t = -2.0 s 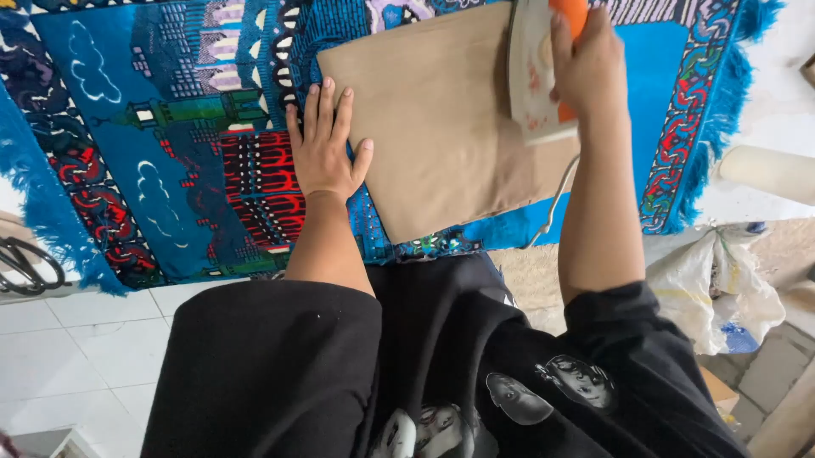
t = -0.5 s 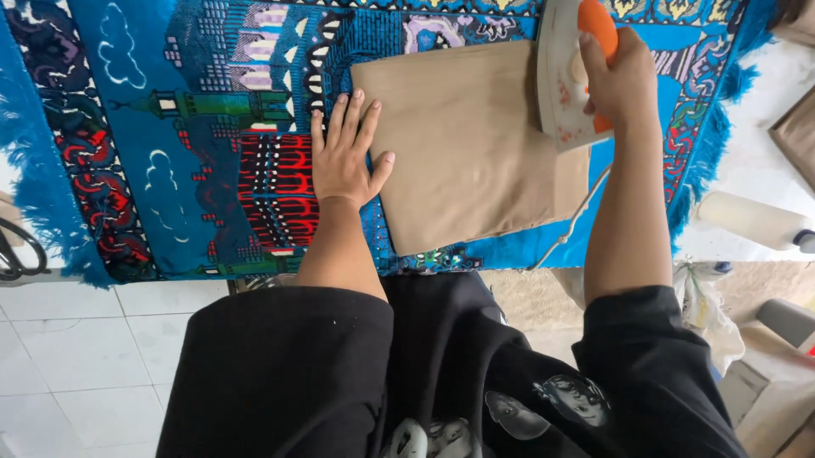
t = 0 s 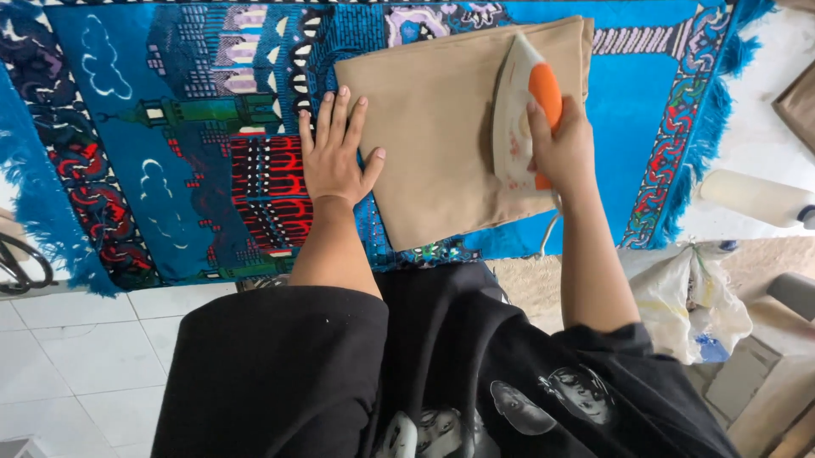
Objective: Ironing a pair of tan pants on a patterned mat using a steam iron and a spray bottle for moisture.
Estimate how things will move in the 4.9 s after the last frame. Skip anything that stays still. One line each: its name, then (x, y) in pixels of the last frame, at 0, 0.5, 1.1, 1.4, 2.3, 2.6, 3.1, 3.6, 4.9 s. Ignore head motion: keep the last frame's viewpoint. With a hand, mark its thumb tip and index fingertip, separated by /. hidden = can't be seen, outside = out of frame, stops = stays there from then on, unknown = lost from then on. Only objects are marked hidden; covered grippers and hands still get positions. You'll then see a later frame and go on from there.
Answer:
white and orange iron: (527, 117) (490, 144) (503, 141) (504, 102) (519, 68) (493, 157) (520, 79) (504, 180) (651, 244)
left hand: (382, 148)/(363, 98) (380, 147)/(362, 96) (379, 145)/(362, 95) (379, 143)/(363, 94) (379, 145)/(362, 96) (377, 144)/(360, 94) (377, 143)/(360, 91) (381, 139)/(361, 89) (411, 208)/(389, 179)
right hand: (531, 104)/(538, 114) (492, 140)/(509, 157) (506, 137)/(523, 149) (506, 96)/(523, 112) (536, 29)/(553, 24) (491, 164)/(508, 179) (531, 32)/(547, 24) (484, 187)/(505, 196) (617, 231)/(647, 250)

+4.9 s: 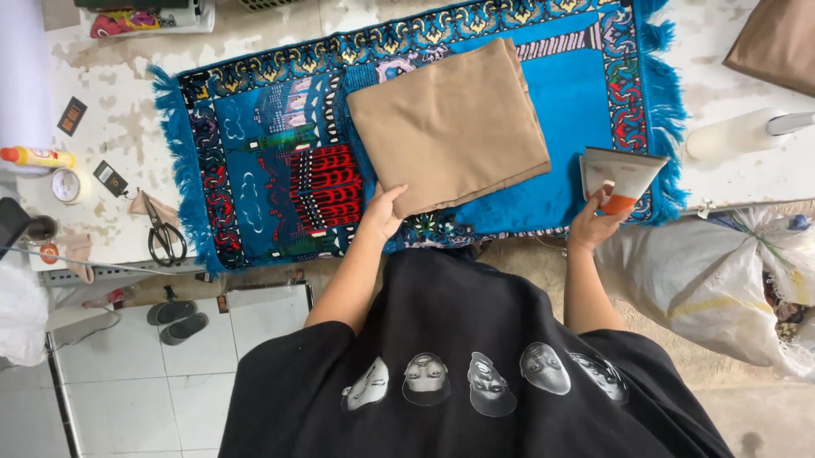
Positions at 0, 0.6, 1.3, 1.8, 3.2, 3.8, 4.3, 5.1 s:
folded tan pants: (448, 127) (447, 133) (433, 156) (439, 146) stops
white spray bottle: (744, 134) (744, 134) (744, 134) (744, 134) (744, 134) (744, 134) (766, 155) (528, 256)
left hand: (407, 181)/(393, 168) (415, 182)/(405, 173) (296, 148)/(340, 151) (400, 208)/(388, 177) (469, 131)/(466, 118) (479, 222)/(491, 198) (399, 232)/(381, 212) (380, 224)/(369, 222)
right hand: (602, 191)/(637, 201) (489, 215)/(524, 178) (491, 80)/(469, 46) (478, 182)/(492, 153) (550, 283)/(556, 292) (734, 152)/outside (805, 146)/(806, 144) (504, 253)/(515, 232)

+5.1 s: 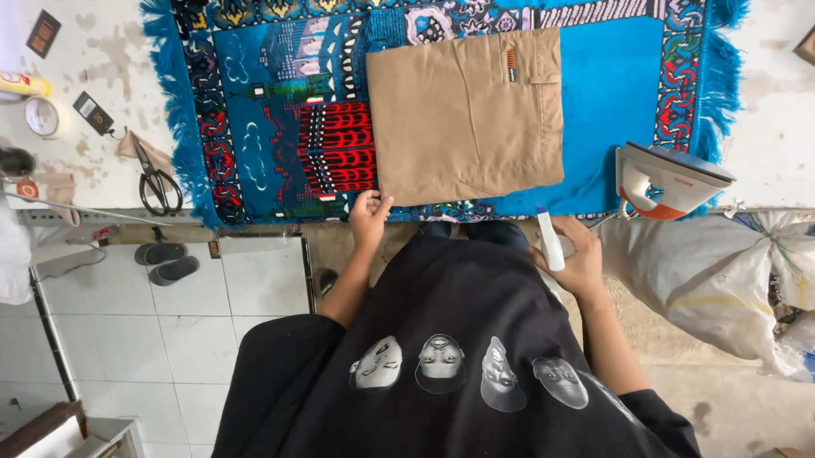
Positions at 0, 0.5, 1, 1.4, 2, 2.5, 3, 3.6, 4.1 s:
white spray bottle: (549, 249) (508, 195) (466, 226) (467, 251) (448, 173) (492, 259) (527, 176) (706, 243) (760, 148)
right hand: (527, 247)/(542, 226) (478, 191)/(493, 171) (430, 230)/(440, 207) (438, 256)/(443, 234) (416, 170)/(425, 150) (458, 254)/(471, 235) (507, 166)/(520, 146) (730, 230)/(770, 237) (813, 119)/(807, 142)

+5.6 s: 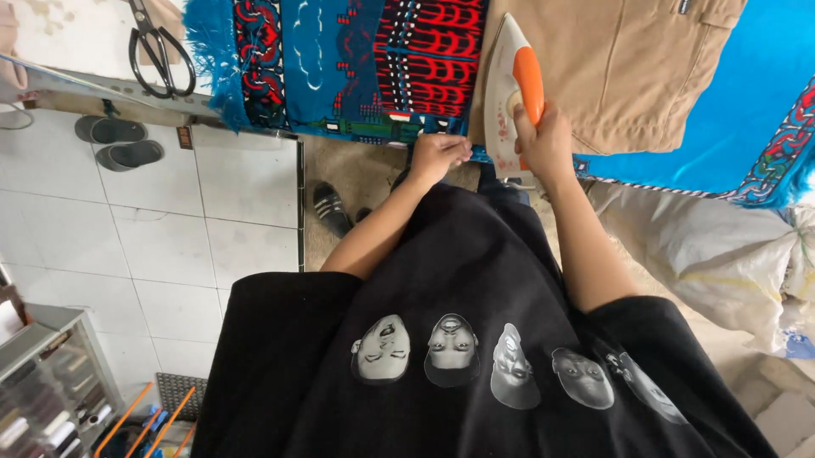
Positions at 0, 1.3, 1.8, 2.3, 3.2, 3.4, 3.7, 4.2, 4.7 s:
white and orange iron: (513, 99) (504, 120) (498, 154) (546, 148) (518, 62) (520, 126) (526, 29) (529, 15) outside
left hand: (468, 147)/(468, 139) (463, 147)/(466, 140) (393, 126)/(400, 130) (440, 123)/(439, 124) (472, 138)/(467, 148) (469, 140)/(466, 136) (469, 138)/(465, 135) (472, 135)/(465, 147) (472, 135)/(462, 146)
right hand: (514, 105)/(523, 121) (509, 142)/(525, 135) (495, 196)/(505, 177) (556, 171)/(562, 175) (524, 47)/(540, 75) (522, 126)/(538, 136) (524, 21)/(548, 30) outside/(549, 25) outside

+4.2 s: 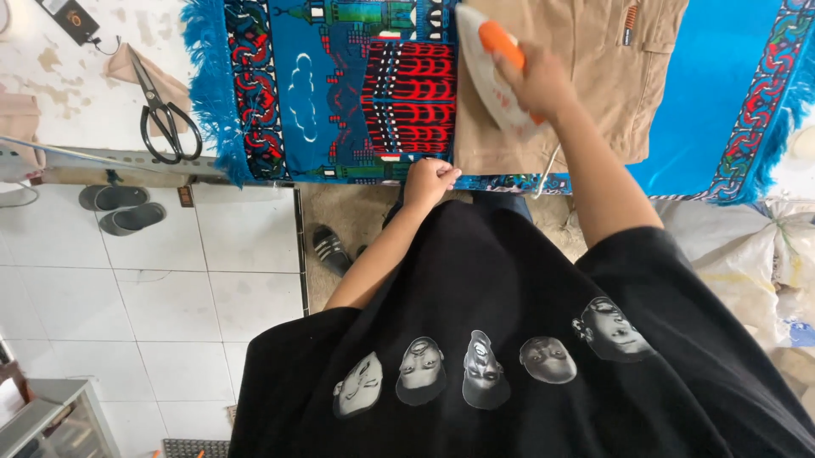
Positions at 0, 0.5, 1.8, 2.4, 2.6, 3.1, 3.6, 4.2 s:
white and orange iron: (497, 66) (504, 5) (542, 15) (502, 13) (501, 5) (483, 7) (581, 15) (550, 40)
left hand: (460, 169)/(455, 181) (460, 170)/(452, 180) outside outside outside (404, 8)/outside (489, 18)/outside (491, 112)/(485, 72)
right hand: (496, 52)/(515, 72) outside outside/(562, 26) outside/(515, 8) outside outside/(497, 9) outside/(601, 17) (562, 21)/(566, 51)

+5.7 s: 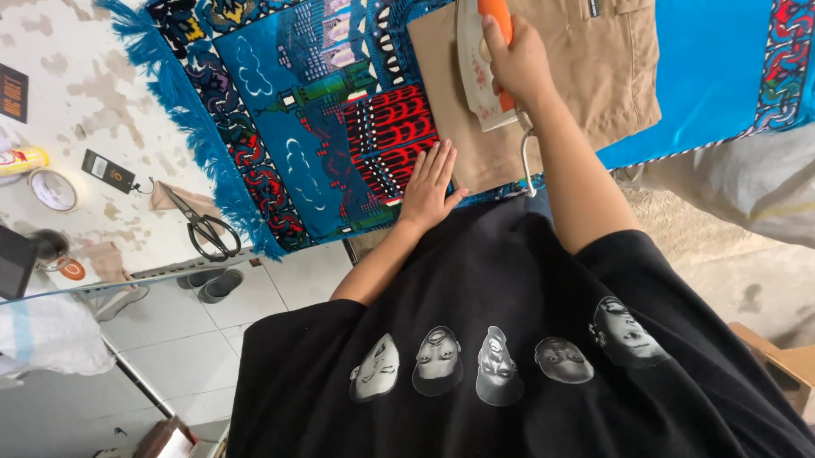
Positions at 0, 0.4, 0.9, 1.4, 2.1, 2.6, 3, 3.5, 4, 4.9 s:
white and orange iron: (486, 53) (486, 131) (496, 98) (503, 48) (498, 87) (503, 114) (498, 81) (508, 139) (500, 64) (487, 83)
left hand: (470, 190)/(455, 149) (444, 175)/(432, 139) (454, 39)/outside (445, 44)/outside (459, 68)/(451, 22) (454, 67)/(438, 26) (445, 67)/(437, 25) (446, 66)/(436, 25) (443, 65)/(436, 25) (418, 69)/(429, 29)
right hand: (487, 20)/(495, 41) (482, 138)/(505, 145) (499, 91)/(519, 110) (503, 18)/(509, 45) (500, 72)/(518, 100) (504, 114)/(524, 138) (498, 71)/(517, 97) (509, 149)/(530, 165) (505, 26)/(519, 61) (490, 65)/(506, 99)

